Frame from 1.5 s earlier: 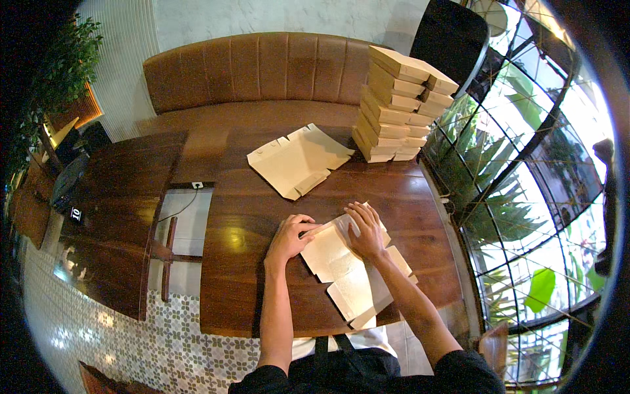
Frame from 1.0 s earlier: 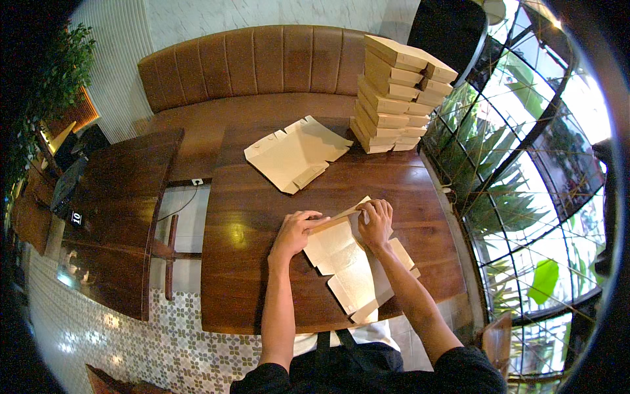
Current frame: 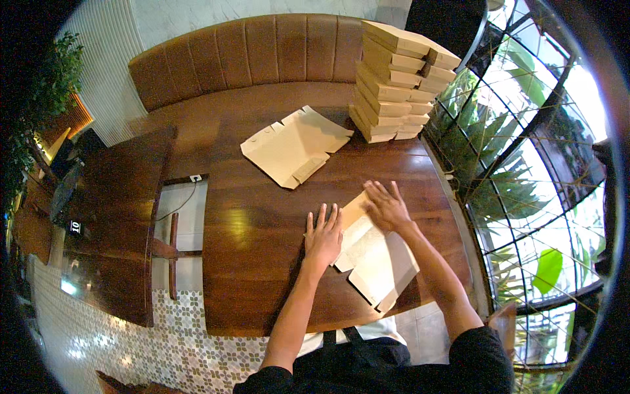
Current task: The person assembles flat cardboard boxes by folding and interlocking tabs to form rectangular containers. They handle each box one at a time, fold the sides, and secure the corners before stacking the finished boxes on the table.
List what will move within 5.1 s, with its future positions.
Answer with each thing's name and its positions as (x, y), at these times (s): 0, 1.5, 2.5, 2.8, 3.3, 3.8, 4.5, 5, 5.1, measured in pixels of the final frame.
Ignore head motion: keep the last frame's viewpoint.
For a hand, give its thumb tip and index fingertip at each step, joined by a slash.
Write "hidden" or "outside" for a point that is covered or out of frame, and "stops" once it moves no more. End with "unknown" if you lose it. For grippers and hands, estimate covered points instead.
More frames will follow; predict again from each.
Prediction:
brown cardboard box blank: (372, 253) (366, 246) (361, 256) (362, 253) (359, 256) stops
left hand: (341, 230)/(339, 208) (326, 223)/(313, 199) (325, 229)/(317, 207) (333, 231)/(322, 205) (312, 220)/(311, 202) (352, 245)/(356, 221) stops
right hand: (362, 209)/(363, 188) (342, 243)/(339, 214) (345, 249)/(343, 229) (354, 242)/(356, 216) (355, 241)/(356, 216) (352, 252)/(356, 227) (375, 235)/(374, 216) (370, 239)/(372, 217) (369, 240)/(373, 217)

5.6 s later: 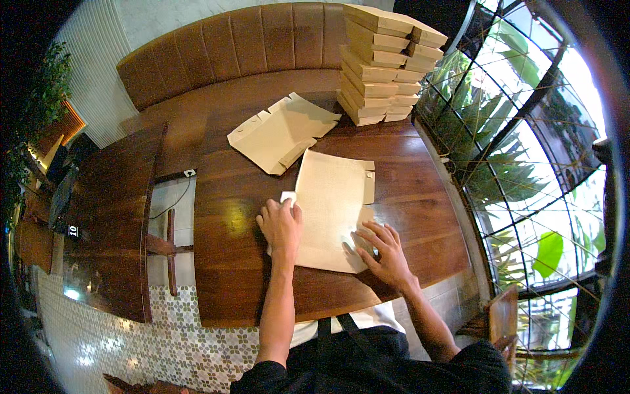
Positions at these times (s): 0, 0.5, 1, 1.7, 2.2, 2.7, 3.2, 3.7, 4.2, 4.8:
brown cardboard box blank: (327, 212) (339, 242) stops
left hand: (297, 208)/(290, 205) (316, 205)/(313, 206) (335, 211)/(332, 206) (343, 236)/(347, 218) (342, 230)/(346, 209) (337, 226)/(335, 204) (335, 235)/(335, 213) (323, 216)/(321, 197) (313, 239)/(311, 218) (305, 240)/(309, 217)
right hand: (361, 252)/(360, 231) (376, 266)/(377, 236) (359, 215)/(342, 193) (350, 250)/(355, 221) (346, 243)/(370, 214) (348, 241)/(385, 208) (349, 242)/(379, 210) (335, 241)/(342, 214) (333, 243)/(341, 218) (304, 232)/(315, 210)

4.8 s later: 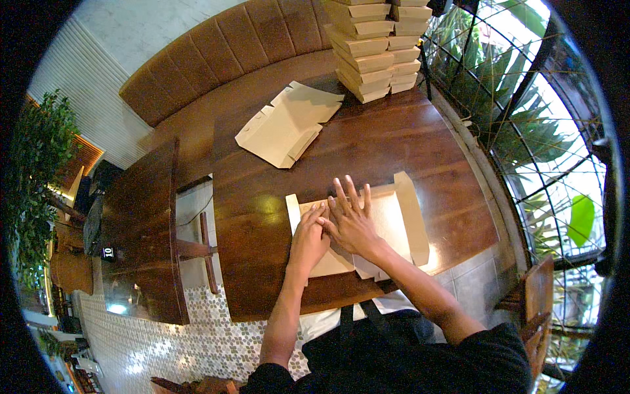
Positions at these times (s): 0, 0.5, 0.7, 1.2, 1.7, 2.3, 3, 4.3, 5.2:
brown cardboard box blank: (357, 232) (363, 234) (353, 235) (355, 232) (352, 236) (354, 239) (353, 243) (352, 241) (346, 241)
left hand: (324, 230)/(324, 206) (317, 243)/(306, 221) (313, 256)/(303, 240) (314, 192)/(291, 180) (365, 173)/(355, 160) (383, 193)/(377, 184) (383, 194)/(376, 187) (358, 188)/(353, 183) (310, 199)/(306, 198)
right hand: (320, 223)/(330, 197) (355, 236)/(356, 210) (357, 250)/(353, 221) (392, 183)/(398, 175) (387, 189)/(390, 176) (391, 188)/(391, 180) (389, 195)/(388, 187) (393, 193)/(390, 181) (305, 181)/(310, 178)

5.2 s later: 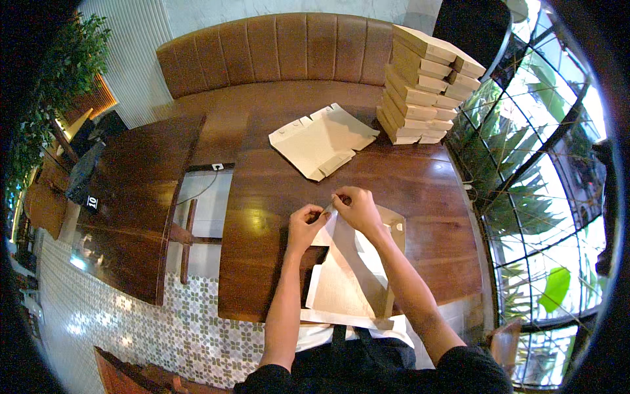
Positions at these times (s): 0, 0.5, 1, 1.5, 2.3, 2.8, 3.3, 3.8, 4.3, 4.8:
brown cardboard box blank: (354, 262) (353, 264) (355, 264) (355, 264) (364, 264) (351, 251) (352, 248) (338, 251) (380, 223) (376, 223)
left hand: (329, 215)/(325, 214) (323, 212)/(325, 211) (330, 215)/(330, 216) (331, 214)/(329, 217) (336, 213)/(331, 210) (310, 211)/(307, 204) (349, 216)/(346, 217) (372, 238)/(362, 243) (355, 249)/(363, 250) (338, 229)/(336, 224)
right hand: (333, 196)/(337, 196) (343, 209)/(345, 199) (336, 221)/(338, 215) (339, 215)/(337, 213) (341, 216)/(340, 216) (359, 238)/(358, 232) (384, 223)/(386, 219) (379, 241)/(373, 234) (435, 227)/(434, 222) (424, 219)/(428, 215)

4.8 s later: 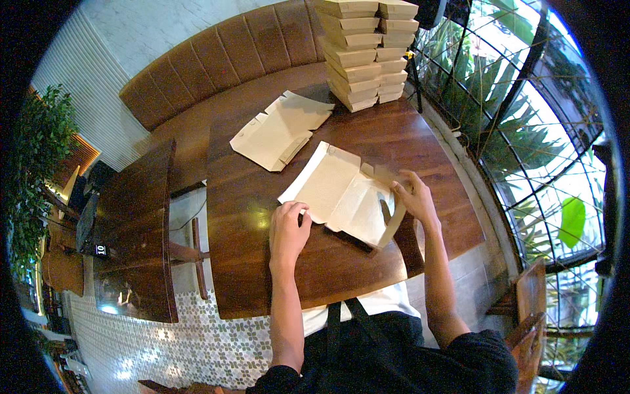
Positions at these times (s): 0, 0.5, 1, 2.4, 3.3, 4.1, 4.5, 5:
brown cardboard box blank: (345, 197) (311, 224) (310, 225) (302, 235) (305, 226) (307, 228) (323, 228) (328, 223)
left hand: (306, 213)/(304, 208) (329, 230)/(323, 228) (343, 224)/(333, 230) (350, 238)/(344, 232) (360, 242)/(347, 226) (361, 247)/(349, 233) (297, 247)/(290, 245) (293, 252)/(281, 240)
right hand: (397, 180)/(403, 174) (366, 207)/(369, 207) (349, 243)/(356, 242) (359, 226)/(354, 231) (357, 226)/(354, 230) (353, 234)/(354, 236) (366, 226)/(369, 225) (382, 216)/(385, 210)

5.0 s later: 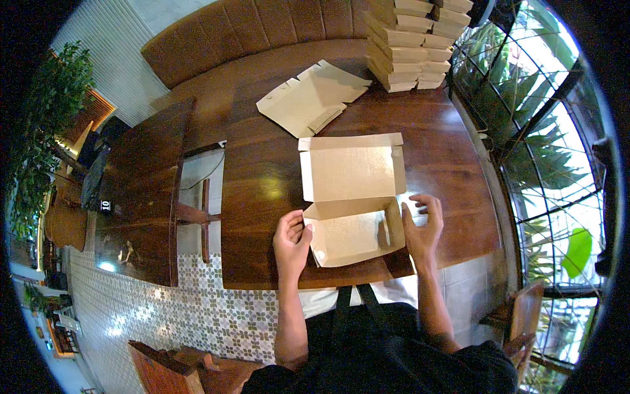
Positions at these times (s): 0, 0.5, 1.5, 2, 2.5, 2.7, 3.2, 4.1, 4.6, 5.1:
brown cardboard box blank: (352, 201) (373, 203) (368, 210) (372, 212) (373, 211) (374, 212) (372, 213) (371, 210) (365, 219) (352, 216)
left hand: (311, 226)/(300, 211) (323, 230)/(308, 208) (323, 232)/(313, 221) (327, 231)/(316, 222) (326, 231)/(316, 224) (327, 231)/(317, 226) (328, 231)/(316, 226) (335, 234)/(325, 226) (321, 236)/(318, 229) (341, 211)/(330, 192)
right hand: (410, 203)/(414, 197) (324, 217)/(322, 208) (325, 219)/(333, 218) (336, 230)/(335, 227) (338, 230)/(338, 226) (338, 230)/(338, 226) (338, 231)/(337, 227) (341, 232)/(343, 231) (365, 224)/(367, 219) (404, 188)/(408, 182)

